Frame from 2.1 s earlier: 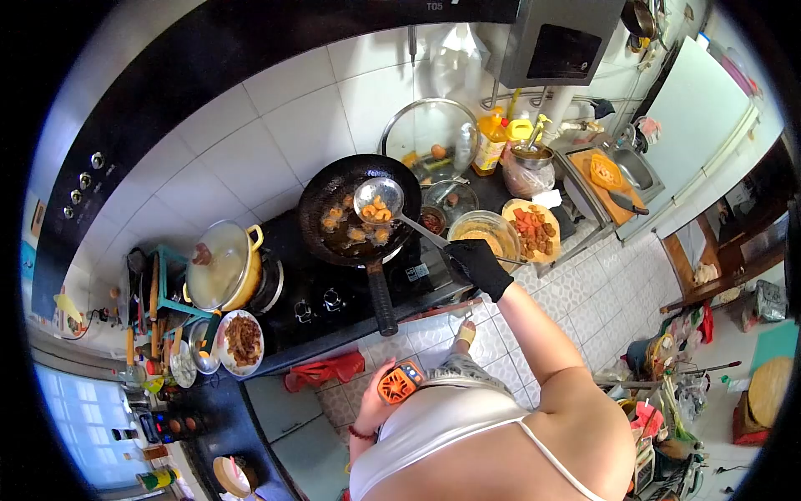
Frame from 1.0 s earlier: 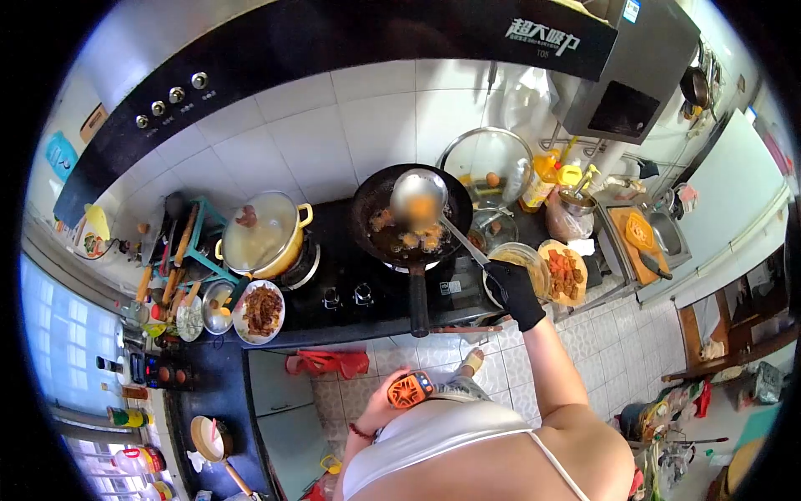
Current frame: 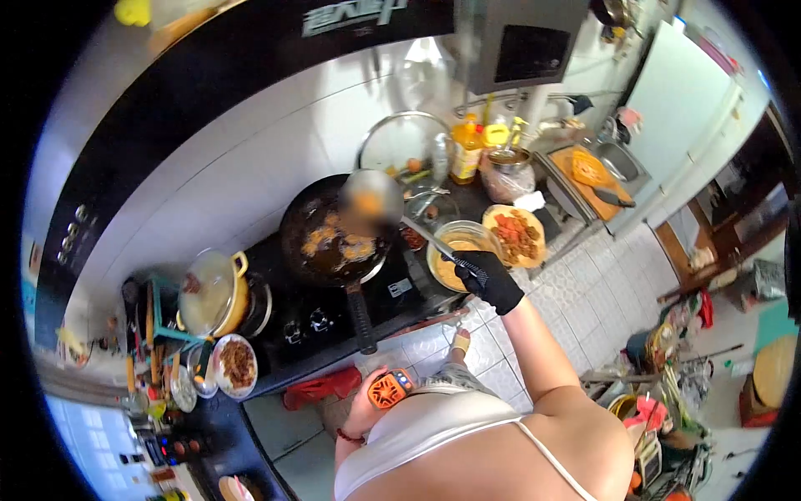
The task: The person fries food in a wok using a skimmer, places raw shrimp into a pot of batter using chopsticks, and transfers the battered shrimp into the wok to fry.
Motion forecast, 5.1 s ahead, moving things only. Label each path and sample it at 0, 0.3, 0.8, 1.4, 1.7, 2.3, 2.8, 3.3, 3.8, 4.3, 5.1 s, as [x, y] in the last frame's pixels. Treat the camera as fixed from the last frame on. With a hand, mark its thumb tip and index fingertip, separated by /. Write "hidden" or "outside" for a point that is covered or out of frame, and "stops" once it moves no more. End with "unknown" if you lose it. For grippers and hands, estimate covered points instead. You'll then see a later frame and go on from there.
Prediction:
metal skimmer: [398, 218] [508, 217] [548, 219] [494, 164] [370, 198] [355, 256] [363, 223] [355, 210] [353, 201] [341, 191] [363, 214]
scoop of fried pieces: [367, 203] [496, 205] hidden hidden hidden hidden hidden hidden hidden hidden hidden
left hand: [402, 405]/[388, 370] [408, 400]/[392, 363] [407, 402]/[391, 368] [393, 408]/[377, 375] [395, 414]/[375, 381] [391, 418]/[369, 391] [389, 420]/[368, 390] [387, 417]/[365, 388] [385, 415]/[362, 387] [388, 420]/[369, 385] [379, 427]/[362, 393]
right hand: [460, 272]/[452, 261] [531, 264]/[530, 262] [555, 255]/[556, 257] [529, 245]/[527, 237] [425, 223]/[426, 219] [412, 257]/[412, 256] [415, 234]/[423, 237] [418, 226]/[410, 212] [413, 218]/[402, 203] [407, 244]/[396, 223] [403, 242]/[406, 239]

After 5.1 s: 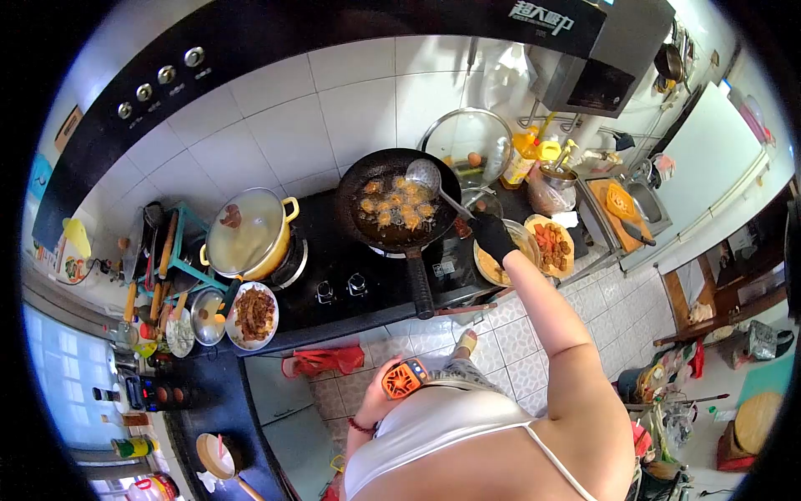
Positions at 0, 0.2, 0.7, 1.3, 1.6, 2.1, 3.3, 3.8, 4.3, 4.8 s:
metal skimmer: [436, 188] [428, 214] [424, 203] [425, 202] [430, 197] [424, 202] [422, 198] [424, 203] [428, 202] [439, 197]
left hand: [416, 397]/[403, 360] [415, 399]/[400, 361] [415, 398]/[399, 361] [419, 399]/[403, 362] [417, 399]/[401, 363] [420, 396]/[403, 360] [418, 393]/[402, 359] [425, 398]/[407, 362] [427, 397]/[411, 362] [436, 384]/[429, 356]
right hand: [468, 222]/[470, 220] [452, 231]/[454, 233] [470, 252]/[464, 243] [462, 238]/[460, 244] [468, 249]/[463, 241] [463, 243]/[462, 230] [462, 250]/[461, 227] [467, 254]/[464, 234] [465, 256]/[469, 226] [473, 252]/[474, 242]

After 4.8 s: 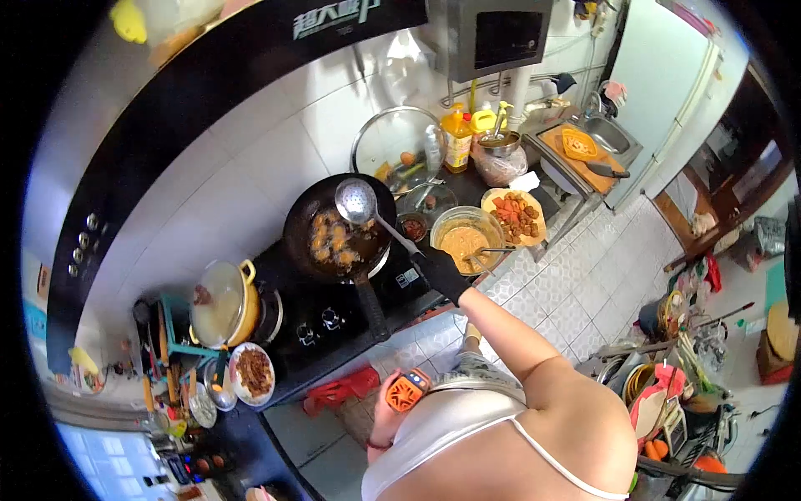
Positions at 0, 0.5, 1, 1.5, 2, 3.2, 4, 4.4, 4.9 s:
metal skimmer: [372, 214] [502, 187] [501, 215] stops
saucepan of batter with wooden handle: [260, 495] [260, 495] [260, 495] [260, 495] [260, 495] [260, 495] outside [275, 491] [398, 402]
pink chopsticks: [266, 497] [266, 497] [266, 497] [266, 497] [266, 497] [266, 497] [256, 496] [275, 481] [425, 417]
left hand: [416, 398]/[403, 372] [476, 370]/[465, 334] [534, 310]/[516, 284] [552, 298]/[532, 274] [540, 342]/[517, 316] outside outside outside outside
right hand: [416, 259]/[415, 248] [541, 233]/[535, 238] [539, 244]/[534, 247] [544, 237]/[539, 249] [531, 225]/[532, 209] [320, 487]/[318, 492] [288, 485]/[287, 486] [282, 473]/[266, 451] [428, 436]/[420, 431]

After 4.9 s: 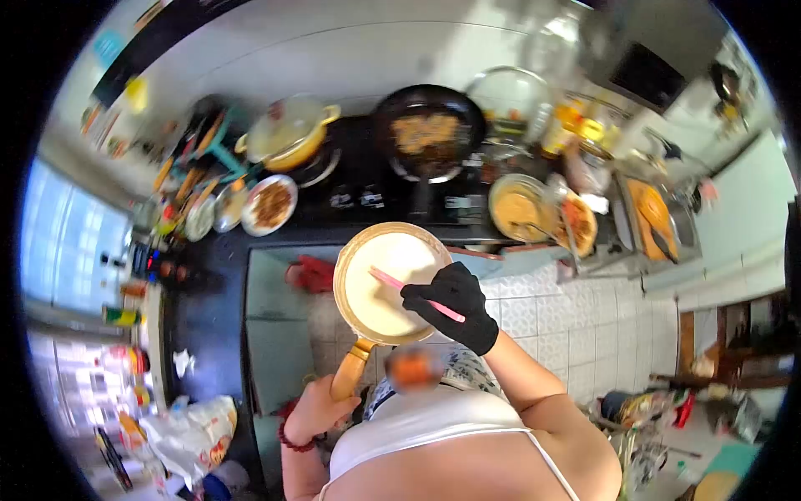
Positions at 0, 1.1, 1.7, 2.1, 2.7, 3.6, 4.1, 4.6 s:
saucepan of batter with wooden handle: [393, 283] [648, 254] [643, 247] stops
pink chopsticks: [417, 294] [696, 259] [693, 237] [684, 234] [680, 235] [680, 244] [697, 231] [697, 235]
left hand: [359, 400]/[351, 395] [636, 270]/[634, 269] [651, 278]/[648, 277] [659, 282]/[654, 284] stops
right hand: [413, 303]/[411, 292] [685, 272]/[686, 266] [684, 244]/[683, 240] [678, 241]/[676, 240] [675, 241]/[673, 239] [675, 246]/[673, 244] [691, 238]/[691, 234] [690, 239]/[690, 237]

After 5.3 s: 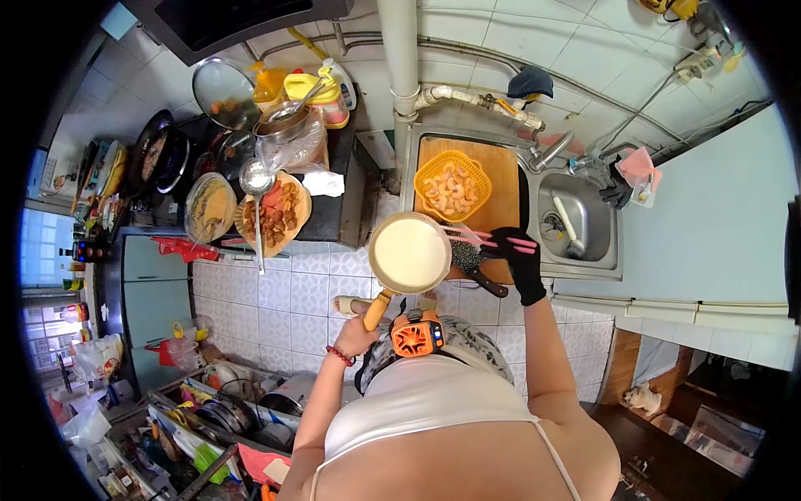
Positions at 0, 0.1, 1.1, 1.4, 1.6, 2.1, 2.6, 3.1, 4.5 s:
pink chopsticks: [488, 240] [491, 231] [499, 216] [498, 213] [500, 209] [496, 208] [478, 240] [499, 213] [473, 235]
raw shrimp: hidden hidden hidden hidden hidden hidden [411, 231] [417, 257] [419, 258]
right hand: [501, 242]/[497, 234] [511, 234]/[506, 227] [508, 220]/[504, 216] [502, 216]/[500, 210] [504, 214]/[504, 208] [509, 205]/[502, 203] [499, 232]/[487, 229] [504, 216]/[502, 209] [474, 237]/[470, 231]

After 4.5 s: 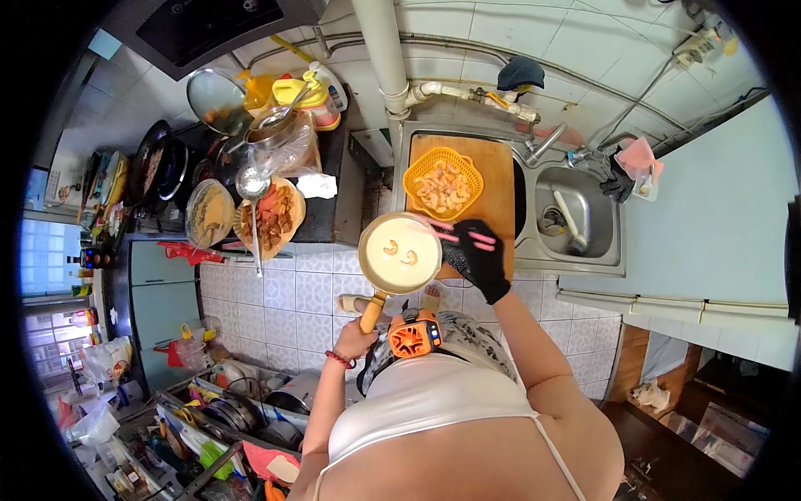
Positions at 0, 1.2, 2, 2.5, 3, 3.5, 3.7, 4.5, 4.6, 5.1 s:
pink chopsticks: [459, 235] [472, 229] [479, 216] [471, 213] [457, 251] [452, 250] [470, 211] [478, 219] [470, 237] [455, 259]
raw shrimp: hidden [420, 218] [409, 239] stops
raw shrimp: hidden hidden hidden hidden [407, 244] [387, 271] stops
raw shrimp: hidden hidden hidden hidden hidden hidden hidden [439, 196] [416, 225] [412, 277]
right hand: [459, 237]/[456, 231] [496, 224]/[483, 226] [486, 213]/[482, 212] [485, 201]/[474, 213] [467, 243]/[458, 243] [448, 249]/[445, 246] [473, 209]/[470, 212] [487, 214]/[475, 222] [483, 225]/[474, 236] [459, 250]/[456, 252]

